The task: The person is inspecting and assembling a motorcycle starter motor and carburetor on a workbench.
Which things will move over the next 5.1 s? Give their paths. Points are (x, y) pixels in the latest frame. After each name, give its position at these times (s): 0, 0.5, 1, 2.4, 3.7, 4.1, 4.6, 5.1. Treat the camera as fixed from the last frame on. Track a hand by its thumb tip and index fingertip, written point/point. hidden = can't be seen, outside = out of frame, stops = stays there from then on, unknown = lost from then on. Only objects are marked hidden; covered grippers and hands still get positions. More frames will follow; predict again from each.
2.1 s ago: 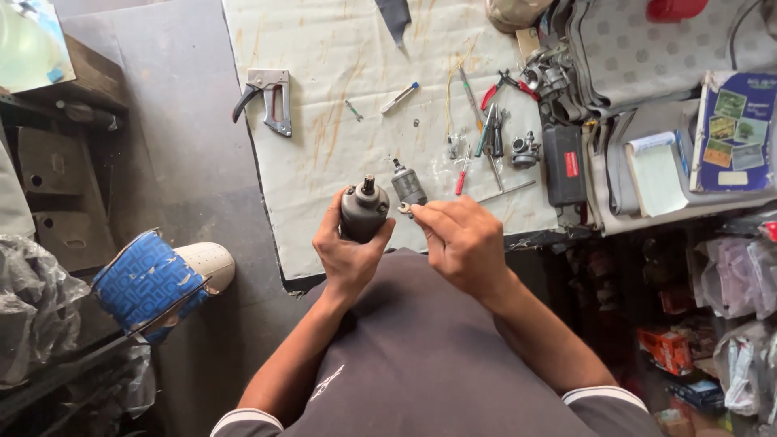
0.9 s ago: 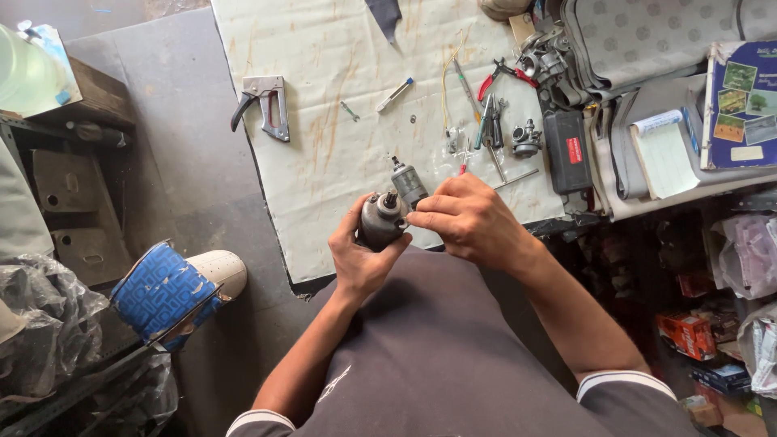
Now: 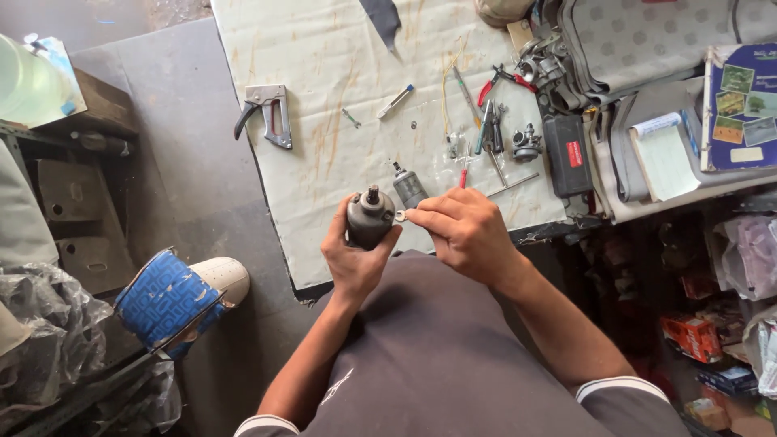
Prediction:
dark starter motor: (369, 217) (378, 224) (370, 219) (372, 218) (397, 272) (401, 281) (407, 267) (401, 251)
small steel wrench: (403, 216) (403, 224) (393, 219) (395, 218) (415, 253) (423, 260) (428, 251) (425, 235)
left hand: (398, 226)/(364, 193) (404, 236)/(370, 194) (392, 222)/(352, 192) (396, 222)/(355, 190) (386, 303)/(414, 251) (390, 322)/(415, 256) (406, 302)/(418, 243) (394, 267)/(397, 221)
right hand: (430, 224)/(408, 213) (433, 221)/(405, 216) (413, 236)/(398, 217) (416, 234)/(402, 214) (446, 253)/(417, 248) (444, 262)/(433, 255) (455, 262)/(437, 247) (454, 250)/(434, 228)

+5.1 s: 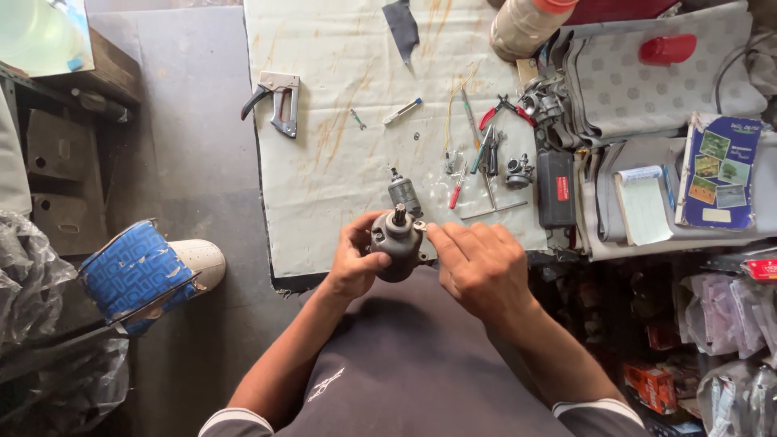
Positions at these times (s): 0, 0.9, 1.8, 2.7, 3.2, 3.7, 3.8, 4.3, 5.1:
dark starter motor: (396, 245) (431, 254) (430, 271) (425, 263) (417, 270) (410, 261) (412, 266) (407, 270) (383, 260)
small steel wrench: (424, 228) (467, 239) (467, 254) (480, 248) (457, 252) (446, 245) (451, 252) (444, 252) (411, 246)
left hand: (387, 259)/(396, 215) (428, 267)/(427, 219) (412, 281)/(438, 235) (421, 277)/(427, 229) (402, 282)/(421, 232) (411, 274)/(411, 226) (409, 276)/(415, 229) (390, 278)/(415, 236) (387, 277)/(388, 230)
right hand: (449, 248)/(433, 222) (496, 253)/(480, 236) (476, 258)/(464, 246) (492, 258)/(486, 245) (472, 258)/(463, 248) (460, 264)/(450, 246) (466, 268)/(455, 251) (458, 254)/(447, 244) (424, 263)/(415, 247)

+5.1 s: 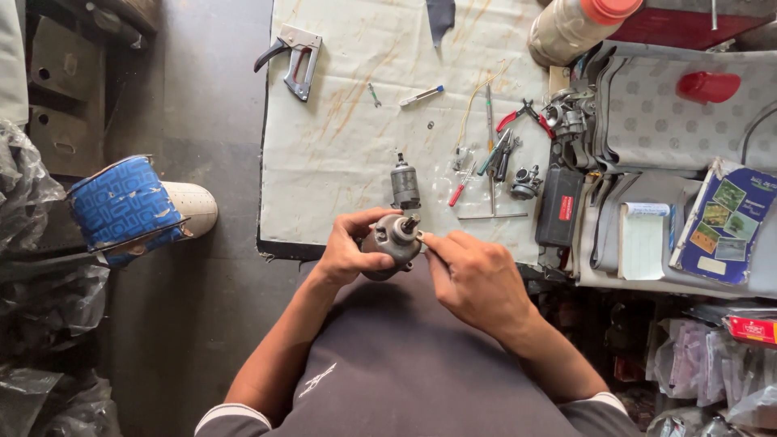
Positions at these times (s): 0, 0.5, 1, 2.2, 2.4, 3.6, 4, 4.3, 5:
dark starter motor: (390, 245) (379, 249) (379, 235) (378, 249) (377, 248) (369, 243) (380, 235) (382, 238) (370, 240)
small steel wrench: (421, 237) (418, 241) (413, 240) (417, 246) (415, 245) (401, 233) (409, 231) (421, 237) (406, 235)
left hand: (390, 263)/(399, 217) (365, 256)/(399, 221) (377, 252)/(399, 210) (357, 253)/(405, 225) (352, 250)/(402, 223) (345, 249)/(392, 217) (372, 256)/(392, 206) (373, 260)/(397, 207) (353, 251)/(390, 211)
right hand: (431, 256)/(425, 239) (434, 246)/(421, 231) (421, 256)/(415, 232) (442, 247)/(415, 235) (436, 245)/(412, 234) (431, 241)/(401, 225) (423, 262)/(413, 233) (428, 255)/(426, 236) (421, 246)/(409, 226)

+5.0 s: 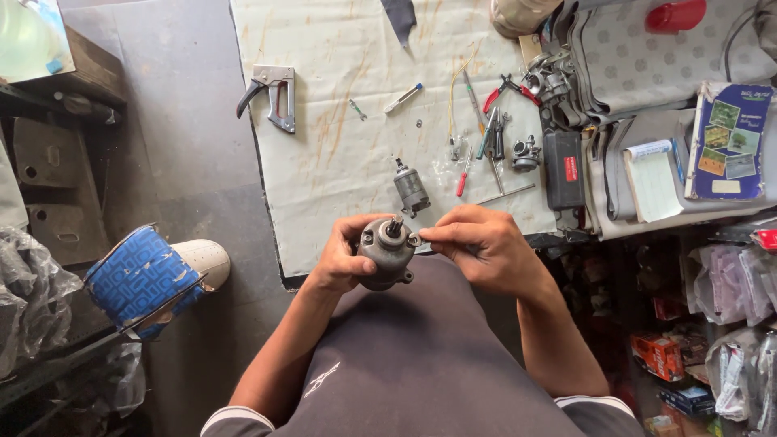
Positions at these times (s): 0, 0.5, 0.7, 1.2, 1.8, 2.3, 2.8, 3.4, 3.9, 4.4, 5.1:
dark starter motor: (385, 252) (382, 248) (381, 243) (384, 233) (404, 255) (429, 254) (439, 233) (388, 209) (392, 183) (404, 156) (410, 142)
silver starter motor: (410, 189) (410, 189) (410, 189) (410, 189) (410, 189) (410, 189) (410, 189) (410, 189) (416, 170) (429, 150) (434, 139)
small steel wrench: (420, 240) (415, 238) (415, 228) (453, 203) (442, 241) (464, 238) (467, 210) (449, 186) hidden hidden hidden
small metal carburetor: (526, 155) (526, 155) (526, 155) (526, 155) (526, 155) (526, 155) (526, 155) (526, 155) (526, 155) (526, 155) (524, 136)
left hand: (373, 267)/(396, 220) (379, 262)/(392, 218) (388, 258)/(389, 214) (389, 244)/(389, 203) (383, 253)/(417, 230) (415, 259)/(434, 231) (447, 237)/(432, 204) (393, 201)/(381, 203) (399, 178)/(385, 183) (415, 152)/(389, 155) (399, 190)/(386, 189)
right hand: (436, 247)/(421, 232) (441, 248)/(418, 236) (435, 240)/(416, 226) (460, 211)/(457, 196) (452, 246)/(443, 232) (474, 243)/(465, 234) (475, 215)/(467, 208) (437, 192)/(440, 196) (412, 179)/(421, 179) (426, 158)/(435, 158) (510, 151)/(520, 150)

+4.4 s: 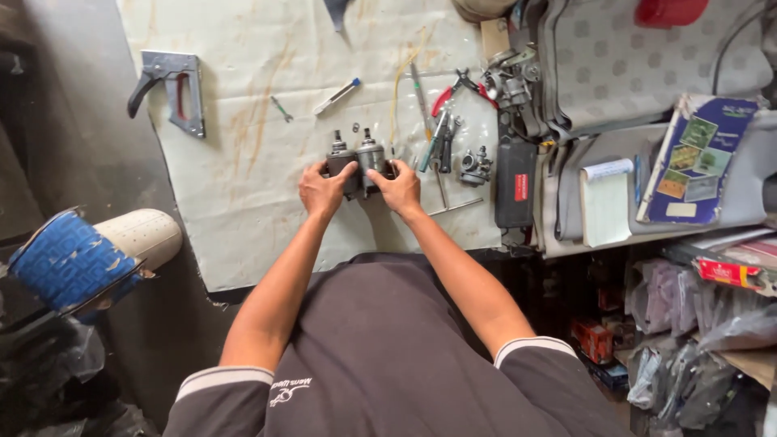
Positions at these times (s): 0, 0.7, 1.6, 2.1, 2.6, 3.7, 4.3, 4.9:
dark starter motor: (342, 169) (348, 151) stops
silver starter motor: (371, 164) (379, 146) stops
small steel wrench: hidden hidden hidden hidden hidden (368, 212) (359, 195) (350, 192)
small metal carburetor: (475, 168) (483, 153) (461, 180) (390, 216) (343, 230) (309, 153) (317, 157) (309, 156)
left hand: (354, 164)/(327, 162) (332, 215)/(320, 208) (413, 227)/(401, 202) (390, 228)/(390, 206) (349, 256)/(343, 219) (313, 161)/(312, 153) (312, 174)/(296, 164) (321, 212)/(307, 203)
right hand: (369, 171)/(384, 165) (473, 159)/(486, 157) (454, 194)/(467, 172) (403, 240)/(414, 200) (364, 254)/(366, 217) (361, 205)/(362, 198) (362, 190)/(362, 183) (372, 213)/(373, 204)

